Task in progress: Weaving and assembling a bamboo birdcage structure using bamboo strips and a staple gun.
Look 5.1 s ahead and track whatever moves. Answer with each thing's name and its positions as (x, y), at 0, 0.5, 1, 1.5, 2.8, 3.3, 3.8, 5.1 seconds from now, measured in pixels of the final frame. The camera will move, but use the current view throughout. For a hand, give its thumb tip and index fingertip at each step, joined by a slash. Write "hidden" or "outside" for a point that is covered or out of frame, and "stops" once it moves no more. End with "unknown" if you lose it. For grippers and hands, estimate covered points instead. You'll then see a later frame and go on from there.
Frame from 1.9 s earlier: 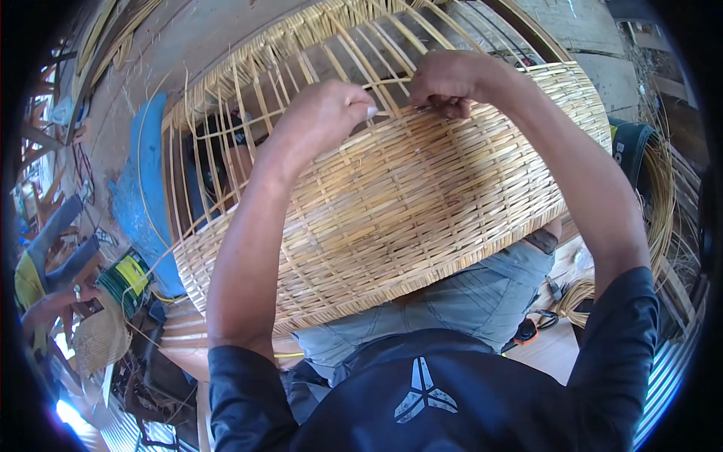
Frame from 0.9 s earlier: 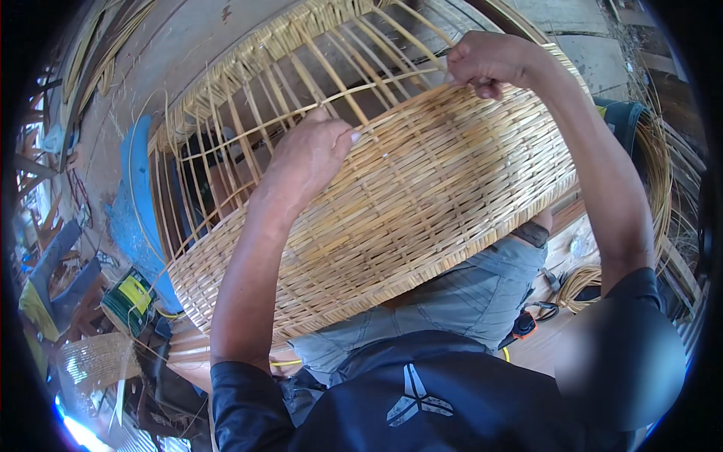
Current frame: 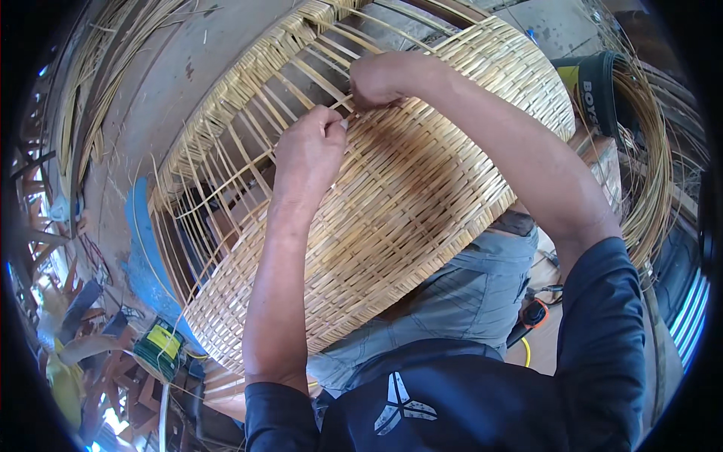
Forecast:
long thin bamboo weaving strip: (239, 229) (241, 231) (237, 228) (223, 242) (241, 232) (237, 240) (210, 264) (195, 286)
left hand: (337, 124)/(335, 120) (348, 116)/(342, 113) (352, 120)/(349, 118) (201, 289)/(194, 280) (177, 307)/(186, 310) (160, 310)/(157, 306) (271, 201)/(274, 194) (240, 235)/(241, 226)
right hand: (367, 102)/(380, 101) (372, 89)/(377, 92) (361, 79)/(357, 75) (352, 130)/(344, 123) (371, 133)/(347, 131) (351, 133)/(325, 127) (306, 179)/(299, 177) (274, 207)/(273, 205)

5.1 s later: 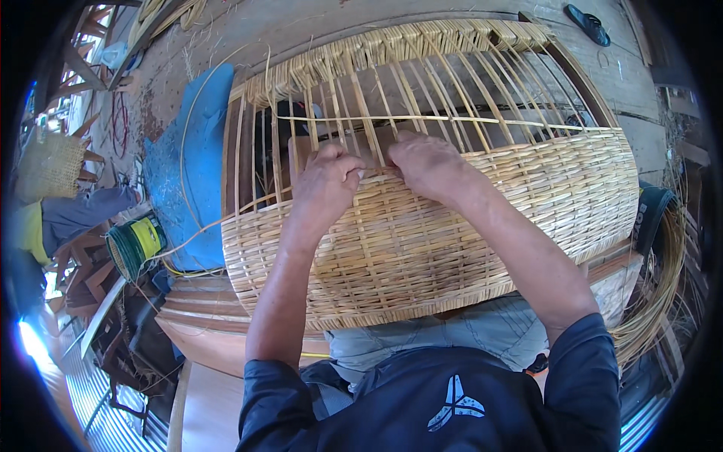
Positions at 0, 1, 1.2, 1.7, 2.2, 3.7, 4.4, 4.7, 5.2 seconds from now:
long thin bamboo weaving strip: (265, 198) (336, 180) (338, 181) (341, 181) (341, 181) (340, 181) (298, 189) (304, 188) (313, 188)
left hand: (355, 173)/(357, 165) (497, 146)/(494, 137) (495, 146)/(485, 144) (497, 146)/(487, 145) (510, 152)/(505, 147) (508, 144)/(501, 146) (532, 149)/(534, 156) stops
right hand: (409, 166)/(404, 163) (550, 133)/(544, 125) (540, 136)/(537, 138) (544, 137)/(535, 135) (549, 141)/(541, 136) (552, 149)/(546, 148) (551, 158)/(545, 144) (550, 153)/(544, 142) (550, 146)/(546, 145)

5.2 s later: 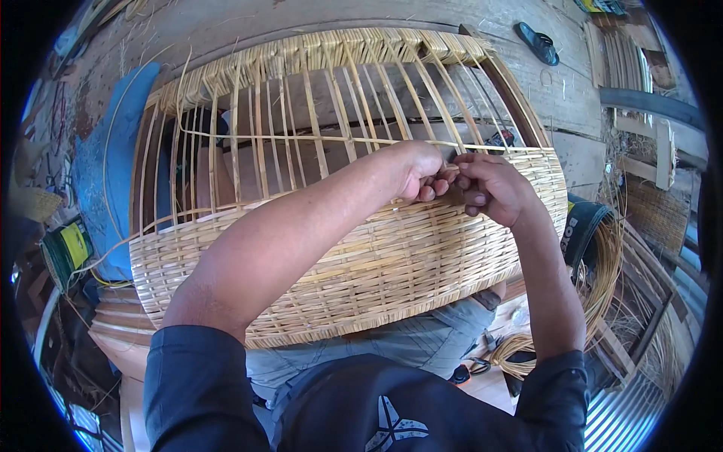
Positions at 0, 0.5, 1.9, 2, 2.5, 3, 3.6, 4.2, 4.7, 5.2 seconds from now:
long thin bamboo weaving strip: (209, 209) (215, 205) hidden hidden hidden hidden hidden hidden hidden (268, 235)
small bamboo glue applicator stick: hidden hidden (486, 325) (477, 331) (509, 333) (500, 317) (501, 322) (494, 318) (508, 327) (519, 221)
small clear cup of white glue: hidden hidden (506, 309) (506, 309) (499, 311) (491, 302) (494, 304) (493, 306) (491, 305) hidden
left hand: (448, 171)/(450, 176) (449, 169)/(450, 173) (493, 279)/(497, 267) (498, 319)/(504, 308) (499, 318)/(515, 305) (491, 310)/(509, 297) (494, 310)/(514, 297) (493, 310)/(510, 298) (489, 308)/(508, 291) (465, 232)/(449, 226)
right hand: (464, 167)/(460, 167) (471, 170)/(455, 162) (478, 329)/(478, 333) (472, 333)/(470, 336) (504, 345)/(509, 341) (499, 330)/(499, 323) (502, 334)/(500, 325) (495, 330)/(496, 321) (508, 339)/(506, 334) (530, 238)/(530, 230)

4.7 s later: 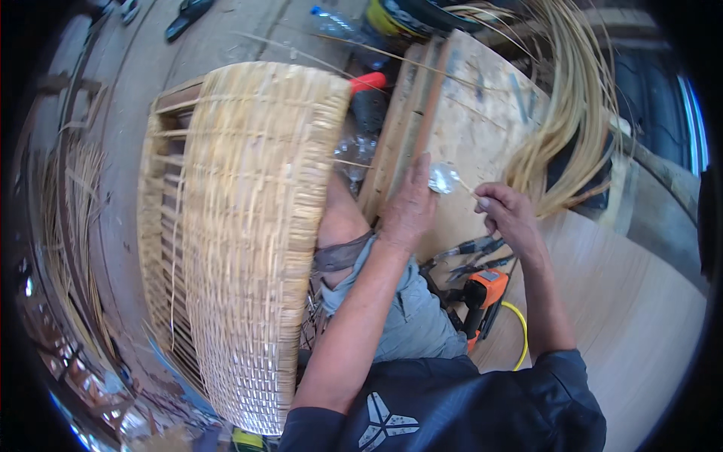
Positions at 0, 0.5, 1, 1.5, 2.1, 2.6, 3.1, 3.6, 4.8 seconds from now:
small bamboo glue applicator stick: (467, 189) (229, 194) (189, 217) (192, 222) (187, 228) (186, 226) (187, 222) (184, 223) (448, 183)
left hand: (431, 193)/(422, 156) (225, 264)/(234, 259) (182, 227)/(192, 235) (184, 223)/(192, 232) (186, 225)/(194, 232) (185, 228)/(194, 232) (187, 232)/(196, 232) (181, 230)/(191, 235) (432, 200)/(436, 163)
right hand: (484, 200)/(477, 195) (247, 186)/(244, 178) (195, 209)/(201, 204) (193, 213)/(200, 208) (188, 223)/(194, 215) (192, 216)/(194, 213) (200, 209)/(193, 208) (203, 212)/(191, 208) (460, 195)/(455, 188)

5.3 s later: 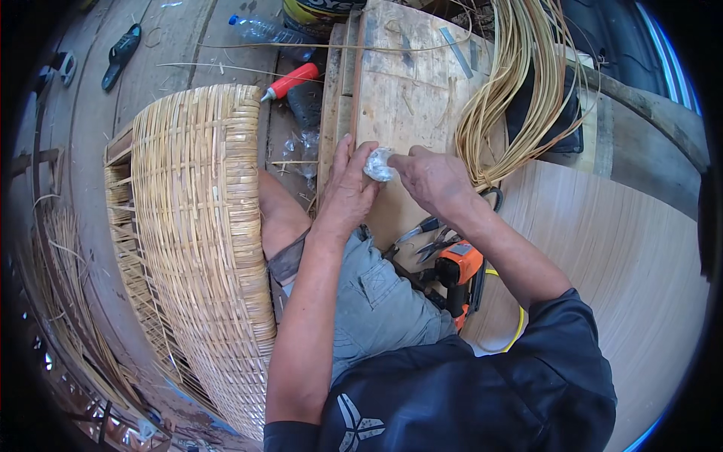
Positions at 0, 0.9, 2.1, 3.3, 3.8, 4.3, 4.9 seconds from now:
small bamboo glue applicator stick: (387, 163) (395, 164) (395, 166) (418, 171) (270, 173) (161, 300) (180, 316)
left hand: (378, 183)/(373, 145) (383, 182)/(370, 143) (382, 179)/(370, 141) (384, 181)/(366, 140) (275, 304)/(275, 291) (180, 333)/(179, 325) (180, 336)/(182, 333)
right hand: (408, 173)/(400, 166) (418, 176)/(405, 163) (415, 176)/(402, 165) (433, 173)/(424, 173) (284, 186)/(276, 181) (166, 296)/(160, 291) (183, 308)/(184, 306)

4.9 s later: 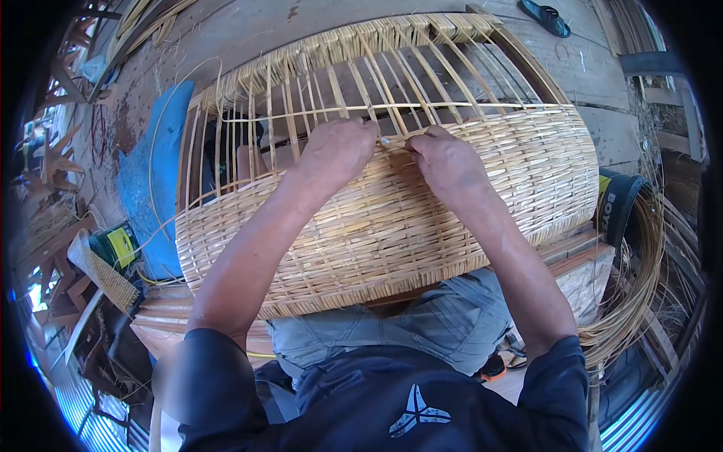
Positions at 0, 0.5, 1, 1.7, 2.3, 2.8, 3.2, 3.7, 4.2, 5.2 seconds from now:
long thin bamboo weaving strip: (232, 184) (238, 182) (238, 184) (244, 184) (249, 185) (223, 189) (243, 190) (266, 179) (265, 183) (269, 185)
left hand: (362, 141)/(360, 140) (361, 143)/(358, 140) (355, 144)/(358, 142) (355, 152)/(372, 136) (337, 160)/(359, 137) (177, 198)/(176, 188) (174, 192)/(173, 205) (173, 194)/(173, 215) (167, 200)/(169, 217) (175, 205)/(174, 220)
right hand: (422, 156)/(418, 153) (421, 158)/(416, 154) (417, 157)/(412, 149) (582, 220)/(582, 217) (556, 287)/(571, 271) (478, 123)/(472, 113) (475, 125)/(471, 121) (406, 156)/(412, 137) (394, 160)/(405, 132) (402, 167)/(404, 141)

